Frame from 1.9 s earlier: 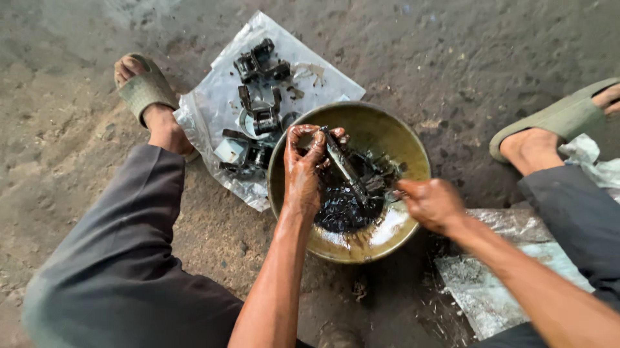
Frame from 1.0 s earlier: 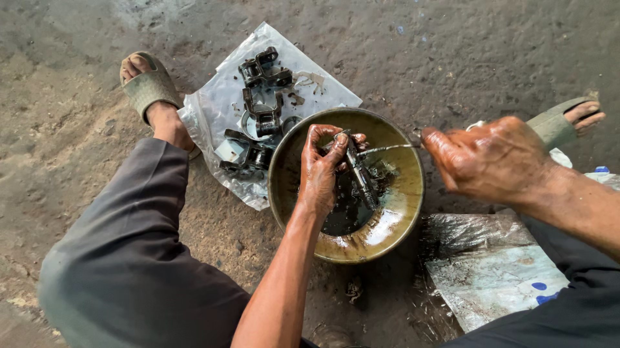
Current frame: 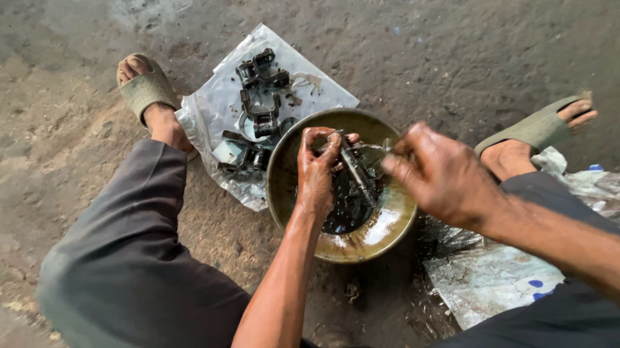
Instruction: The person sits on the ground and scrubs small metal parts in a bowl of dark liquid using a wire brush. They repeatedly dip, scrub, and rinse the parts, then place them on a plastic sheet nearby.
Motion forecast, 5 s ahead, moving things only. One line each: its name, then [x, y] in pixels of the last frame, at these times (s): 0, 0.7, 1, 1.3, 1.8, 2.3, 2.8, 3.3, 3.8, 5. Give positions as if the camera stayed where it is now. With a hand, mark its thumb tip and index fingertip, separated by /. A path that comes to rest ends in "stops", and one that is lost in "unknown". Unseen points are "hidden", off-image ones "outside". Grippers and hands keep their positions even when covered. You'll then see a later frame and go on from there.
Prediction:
cylindrical metal shaft: [356, 171] [352, 194] [358, 205] [357, 207] [365, 202] [378, 210] [377, 210] [378, 210] [379, 215] [343, 177]
thin twisted wire brush: [372, 147] [383, 172] [384, 180] [385, 180] [406, 173] [415, 180] [407, 184] [411, 179] [410, 194] [363, 206]
left hand: [336, 136]/[332, 135] [364, 151]/[361, 147] [372, 159]/[370, 159] [376, 159]/[372, 160] [380, 159]/[387, 162] [403, 182]/[414, 181] [402, 185]/[412, 186] [399, 179]/[413, 185] [405, 189]/[417, 197] [321, 140]/[335, 152]
right hand: [389, 166]/[409, 149] [405, 182]/[409, 169] [405, 184]/[409, 177] [392, 186]/[394, 186] [427, 176]/[441, 178] [434, 171]/[436, 173] [423, 176]/[415, 171] [423, 174]/[418, 174] [427, 189]/[415, 185] [375, 205]/[364, 218]

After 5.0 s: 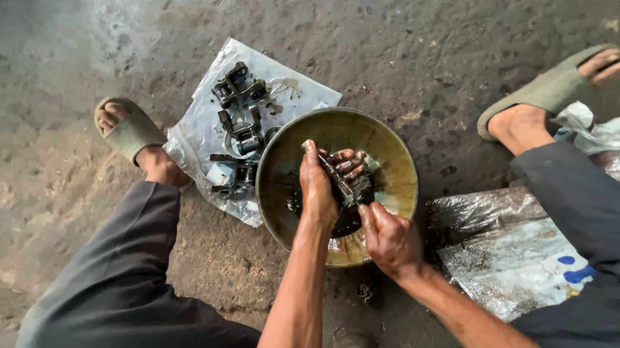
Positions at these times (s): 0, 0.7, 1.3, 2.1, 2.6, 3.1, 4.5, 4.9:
cylindrical metal shaft: [335, 178] [333, 177] [331, 180] [311, 175] [305, 165] [301, 166] [320, 198] [315, 204]
thin twisted wire brush: [358, 205] [360, 202] [358, 207] [386, 219] hidden hidden hidden hidden
dark scouring pad: [361, 187] [361, 187] [361, 187] [361, 187] [361, 187] [354, 169] [335, 175] [330, 189]
left hand: [304, 145]/[323, 154] [301, 157]/[326, 159] [302, 159]/[328, 162] [278, 154]/[304, 156] [287, 148]/[304, 146] [279, 154]/[295, 151] [302, 190]/[317, 182] [294, 192]/[311, 186]
right hand: [370, 204]/[364, 217] [368, 205]/[371, 219] [368, 213]/[374, 213] [394, 212]/[390, 231] [342, 214]/[349, 208] [355, 180]/[356, 172] [325, 193]/[327, 184] [327, 218]/[320, 201]

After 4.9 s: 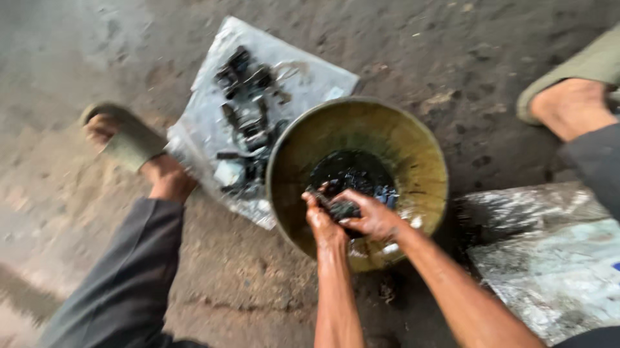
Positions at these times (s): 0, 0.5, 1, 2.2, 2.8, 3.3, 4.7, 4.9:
cylindrical metal shaft: [327, 206] [338, 199] [345, 207] [389, 185] [392, 179] [394, 176] [375, 176] [360, 186]
dark scouring pad: [345, 209] [363, 184] [334, 209] [374, 197] [367, 200] [371, 205] [425, 177] [414, 163]
left hand: [304, 194]/[323, 186] [307, 190]/[326, 183] [339, 195]/[346, 185] [364, 182]/[373, 175] [366, 178]/[375, 168] [367, 175]/[376, 165] [348, 164]/[375, 154] [335, 167]/[358, 149]
right hand: [341, 225]/[334, 206] [354, 189]/[354, 184] [337, 215]/[332, 201] [366, 146]/[375, 169] [356, 151]/[369, 167] [360, 158]/[374, 174] [408, 149]/[410, 158] [405, 151]/[409, 144]

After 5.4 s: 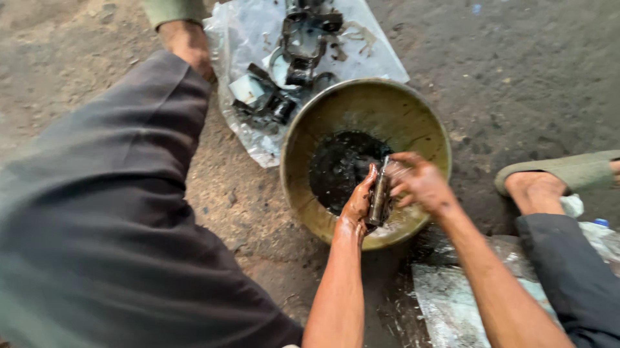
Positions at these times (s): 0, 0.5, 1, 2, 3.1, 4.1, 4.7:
cylindrical metal shaft: [380, 193] [445, 181] [453, 190] [407, 210] [394, 212] [397, 219] [415, 213]
left hand: [370, 166]/[396, 177] [352, 147]/[377, 135] [357, 144]/[399, 140] [315, 163]/[319, 170] [289, 193]/[288, 206] [291, 195]/[286, 202] [289, 196]/[280, 205]
right hand: [397, 168]/[398, 158] [440, 191]/[487, 158] [443, 195]/[487, 175] [415, 212]/[419, 213] [394, 232]/[403, 225] [400, 241]/[412, 229] [424, 225]/[418, 239]

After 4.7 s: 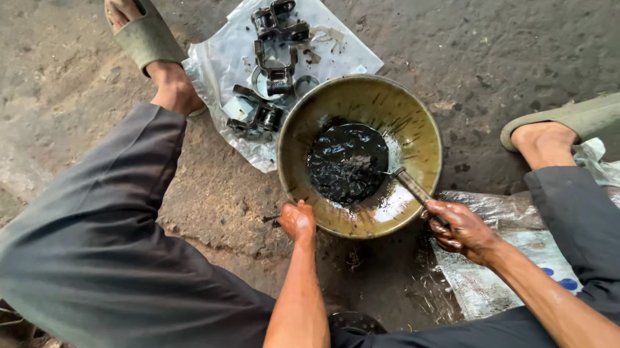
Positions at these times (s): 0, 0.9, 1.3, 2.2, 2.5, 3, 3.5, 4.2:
cylindrical metal shaft: [419, 194] [593, 206] [528, 275] hidden hidden [577, 292] [595, 281] [616, 282]
white woven sack with blue print: [518, 256] [518, 256] outside outside stops
left hand: [304, 201]/[298, 211] [267, 159]/[263, 156] [255, 142]/[255, 139] [273, 141]/[277, 137] [274, 138]/[277, 134] [270, 138]/[274, 136] [262, 142]/[264, 140] [283, 123]/[285, 116]
right hand: [430, 204]/[428, 219] [583, 222]/[569, 207] [532, 289]/[539, 287] [527, 299]/[524, 321] [526, 305]/[549, 320] [581, 293]/[599, 298] [580, 275]/[608, 278] outside

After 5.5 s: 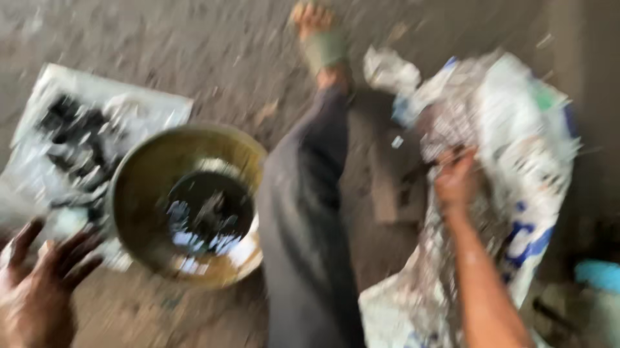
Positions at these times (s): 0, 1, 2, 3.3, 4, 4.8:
cylindrical metal shaft: [448, 162] [434, 191] [432, 198] [415, 218] [428, 210] [432, 221]
left hand: [33, 255]/[24, 232] [64, 248]/[68, 230] [67, 241]/[73, 224] [111, 234]/[123, 219] [108, 234]/[122, 216] [92, 234]/[105, 217]
right hand: [441, 169]/[460, 154] [431, 184]/[456, 175] [447, 199]/[465, 188] [417, 233]/[409, 237] [431, 225]/[412, 229] [412, 234]/[415, 245]

